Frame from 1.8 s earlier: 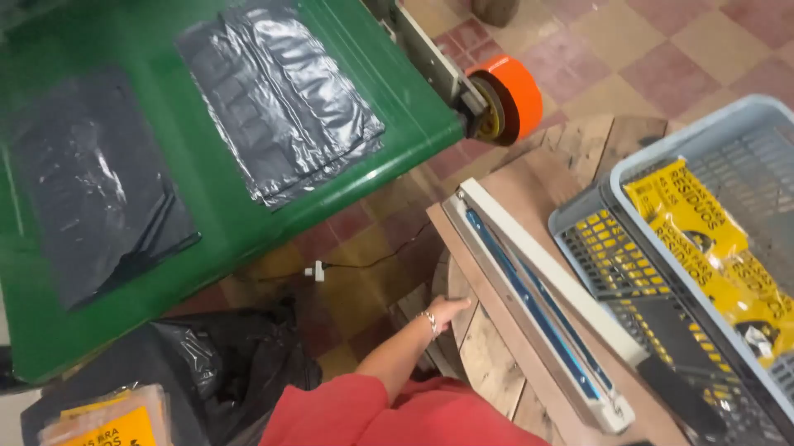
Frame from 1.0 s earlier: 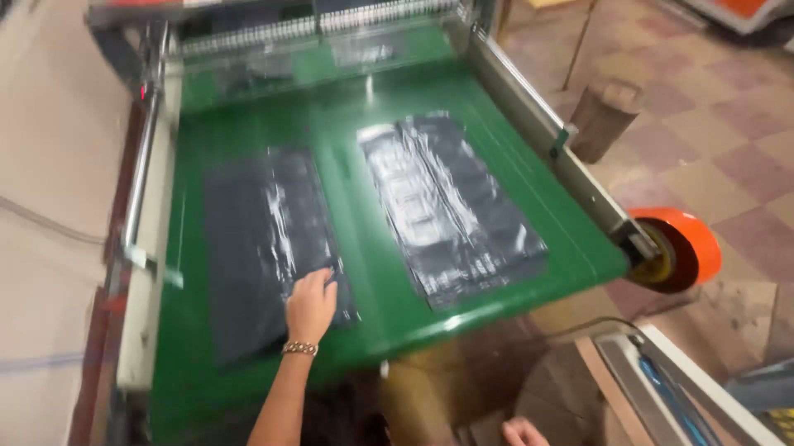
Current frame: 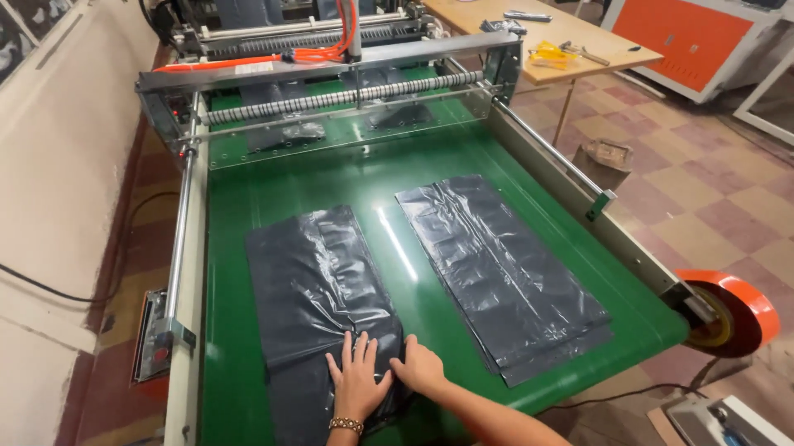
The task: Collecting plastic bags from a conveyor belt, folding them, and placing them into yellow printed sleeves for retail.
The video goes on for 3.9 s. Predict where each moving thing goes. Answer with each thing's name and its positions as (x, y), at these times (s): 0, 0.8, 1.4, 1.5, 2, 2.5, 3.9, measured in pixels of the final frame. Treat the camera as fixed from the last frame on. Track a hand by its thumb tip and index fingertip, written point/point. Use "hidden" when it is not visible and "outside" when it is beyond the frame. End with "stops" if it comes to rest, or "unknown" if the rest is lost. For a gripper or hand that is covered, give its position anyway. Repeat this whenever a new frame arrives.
stack of black plastic bags: (323, 316) (335, 314) (345, 317) (344, 318) (337, 322) (351, 350) (374, 362)
left hand: (393, 371)/(375, 341) outside/(313, 436) (306, 336)/(295, 331) (298, 342)/(284, 338) (279, 353)/(273, 350) (264, 353)/(258, 351) (328, 376)/(337, 391)
right hand: (393, 359)/(408, 351) (422, 364)/(408, 367) (382, 264)/(391, 260) (366, 253)/(366, 237) (353, 257)/(350, 247) (419, 366)/(408, 348) (396, 420)/(393, 424)

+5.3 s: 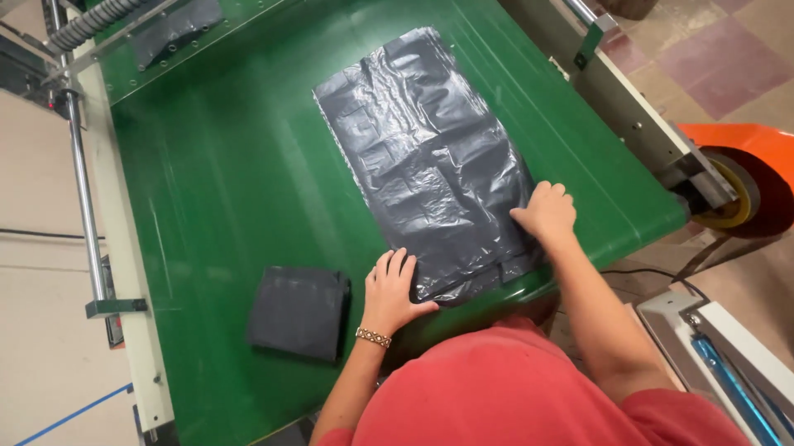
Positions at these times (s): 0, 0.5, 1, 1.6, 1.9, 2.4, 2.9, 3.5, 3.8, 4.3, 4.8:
stack of black plastic bags: (428, 170) (423, 162) (424, 185) (420, 191) (419, 187) (426, 189) (406, 191) (420, 203) (448, 207) (450, 203) (443, 200)
left hand: (439, 308)/(412, 260) (443, 294)/(416, 256) (383, 238)/(379, 232) (367, 226)/(367, 224) (364, 221)/(366, 225) (357, 225)/(363, 227) (399, 217)/(390, 193) (462, 232)/(454, 223) (387, 188)/(381, 184) (433, 210)/(414, 186) (417, 265)/(412, 268)
right hand: (514, 213)/(544, 196) (501, 177)/(520, 148) (511, 150)/(511, 166) (435, 124)/(453, 109) (424, 100)/(440, 76) (517, 169)/(500, 162) (414, 122)/(432, 100) (459, 161)/(446, 146) (508, 185)/(507, 189) (400, 211)/(397, 180) (448, 268)/(427, 222)

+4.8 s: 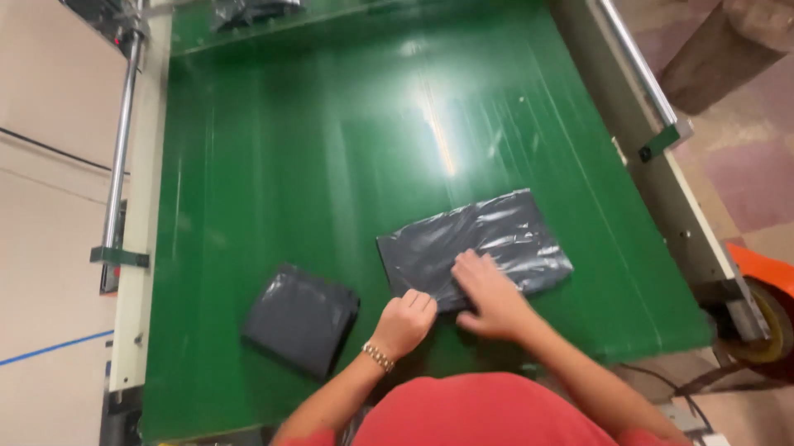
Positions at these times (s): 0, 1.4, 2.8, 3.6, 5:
stack of black plastic bags: (474, 250) (512, 276) (285, 327) (277, 337) (490, 364)
yellow printed sleeve: hidden hidden outside outside (394, 257)
left hand: (433, 311)/(427, 312) (471, 240)/(466, 235) outside outside (420, 280)/(423, 279)
right hand: (462, 322)/(454, 270) (552, 292)/(578, 268) (278, 309)/(298, 313) (274, 317)/(286, 318) (517, 357)/(516, 360)

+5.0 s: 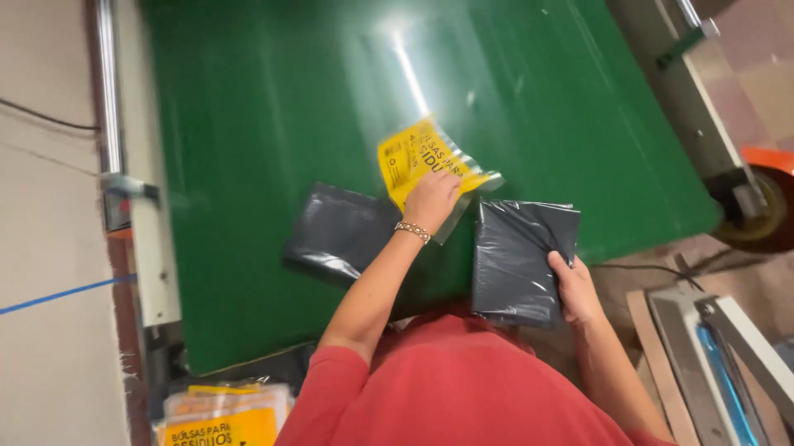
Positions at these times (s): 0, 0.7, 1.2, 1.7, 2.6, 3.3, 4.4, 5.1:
stack of black plastic bags: (524, 261) (514, 275) (477, 269) (474, 255) (480, 266) (527, 261) (433, 179) hidden
yellow printed sleeve: (428, 167) (420, 174) (420, 173) (413, 174) (464, 184) (504, 237) (440, 157) (441, 180)
left hand: (456, 187)/(459, 187) (461, 215)/(455, 216) (478, 217)/(467, 203) (436, 225)/(425, 224) (431, 235)/(429, 240) (451, 270)/(446, 285) (380, 205)/(386, 212) (317, 208)/(308, 208)
right hand: (551, 250)/(548, 254) (543, 264)/(538, 263) (497, 252)/(491, 250) (487, 203)/(493, 204) (520, 232)/(519, 236) (570, 212)/(584, 229) (494, 126)/(498, 136) (380, 241)/(370, 215)

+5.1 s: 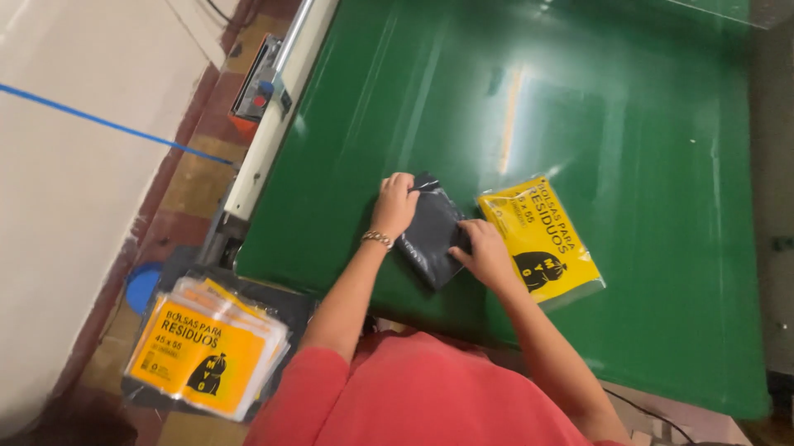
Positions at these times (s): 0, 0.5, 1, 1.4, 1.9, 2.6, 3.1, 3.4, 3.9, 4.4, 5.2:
stack of black plastic bags: (431, 232) (420, 222) (435, 223) (437, 227) (433, 233) (250, 382) (252, 362) (268, 346) (450, 304) (474, 298) (436, 290)
yellow printed sleeve: (198, 353) (198, 353) (198, 353) (201, 348) (194, 358) (207, 349) (123, 348) (149, 269) (374, 167) (381, 189) (380, 182)
left hand: (416, 192)/(410, 188) (372, 231)/(362, 232) (250, 356)/(238, 351) (201, 354)/(206, 359) (173, 330)/(143, 331) (197, 324)/(191, 331) (88, 348)/(91, 355) (163, 269)/(134, 266) (404, 183)/(408, 182) (394, 213)/(390, 221) (397, 224)/(393, 225)
right hand: (452, 251)/(458, 224) (431, 211)/(438, 206) (435, 215)/(438, 211) (438, 219)/(443, 212) (439, 222)/(442, 217) (252, 362)/(237, 356) (231, 354)/(233, 340) (259, 344)/(252, 327) (473, 307)/(494, 287) (501, 298)/(509, 273) (456, 281)/(464, 267)

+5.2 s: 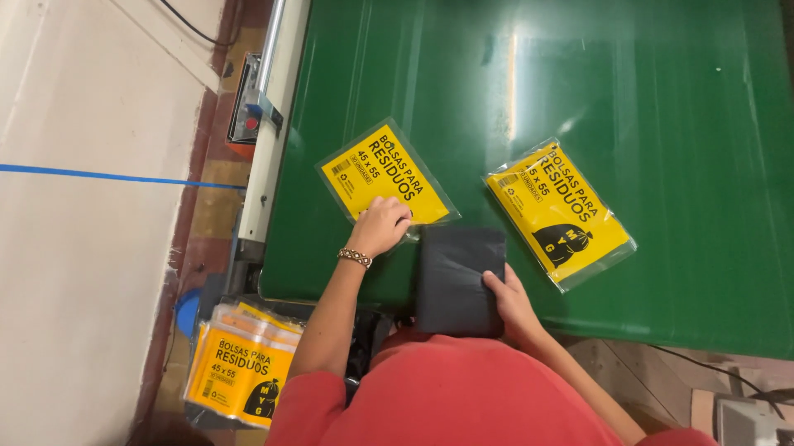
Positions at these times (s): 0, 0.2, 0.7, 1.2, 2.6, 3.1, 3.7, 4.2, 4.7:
stack of black plastic bags: (460, 281) (430, 284) (415, 282) (411, 278) hidden hidden hidden hidden hidden
yellow printed sleeve: (386, 181) (385, 181) (386, 186) (381, 190) (501, 401) outside outside outside outside
left hand: (409, 222)/(406, 223) (427, 236)/(416, 216) (367, 241)/(355, 243) (354, 252)/(352, 249) (518, 382)/(507, 372) outside outside outside outside
right hand: (477, 271)/(484, 253) (446, 267)/(447, 250) (437, 216)/(446, 219) (429, 213)/(440, 212) (530, 395)/(525, 390) outside outside outside outside

